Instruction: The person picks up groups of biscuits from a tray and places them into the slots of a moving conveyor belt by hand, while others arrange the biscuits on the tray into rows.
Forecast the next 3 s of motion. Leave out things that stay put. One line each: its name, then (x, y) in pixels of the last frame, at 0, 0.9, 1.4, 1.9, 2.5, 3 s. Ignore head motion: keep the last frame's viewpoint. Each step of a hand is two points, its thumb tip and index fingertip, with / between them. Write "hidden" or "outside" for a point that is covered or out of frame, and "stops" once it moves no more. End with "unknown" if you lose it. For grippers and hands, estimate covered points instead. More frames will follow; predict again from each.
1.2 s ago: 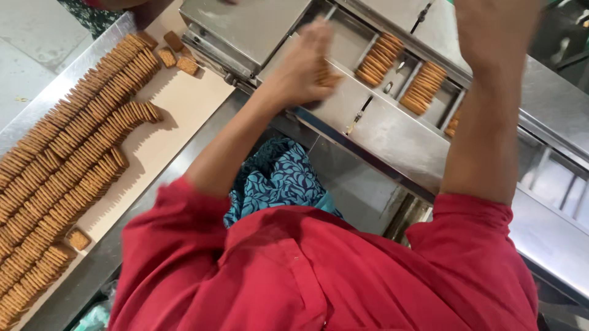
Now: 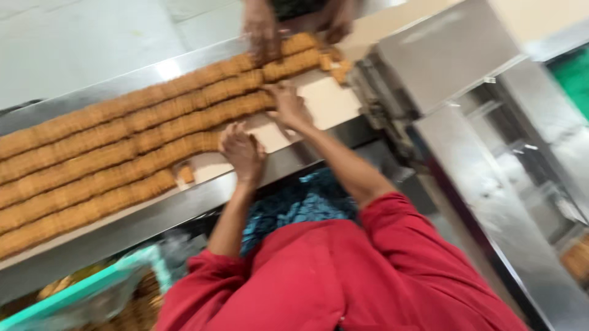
stack of biscuits: (230, 139) (297, 145) (472, 148) outside hidden hidden
stack of biscuits: (269, 98) (397, 135) outside outside hidden hidden
stack of biscuits: (160, 182) (160, 182) (160, 182) (160, 182) (208, 154) (212, 166)
left hand: (257, 137)/(239, 119) (305, 146)/(288, 123) (469, 164)/(477, 109) (557, 232)/outside (238, 147)/(198, 138) (238, 165)/(194, 155)
right hand: (269, 117)/(267, 87) (386, 152)/(380, 131) outside/(583, 199) outside (337, 136)/(333, 109) (287, 112)/(292, 84)

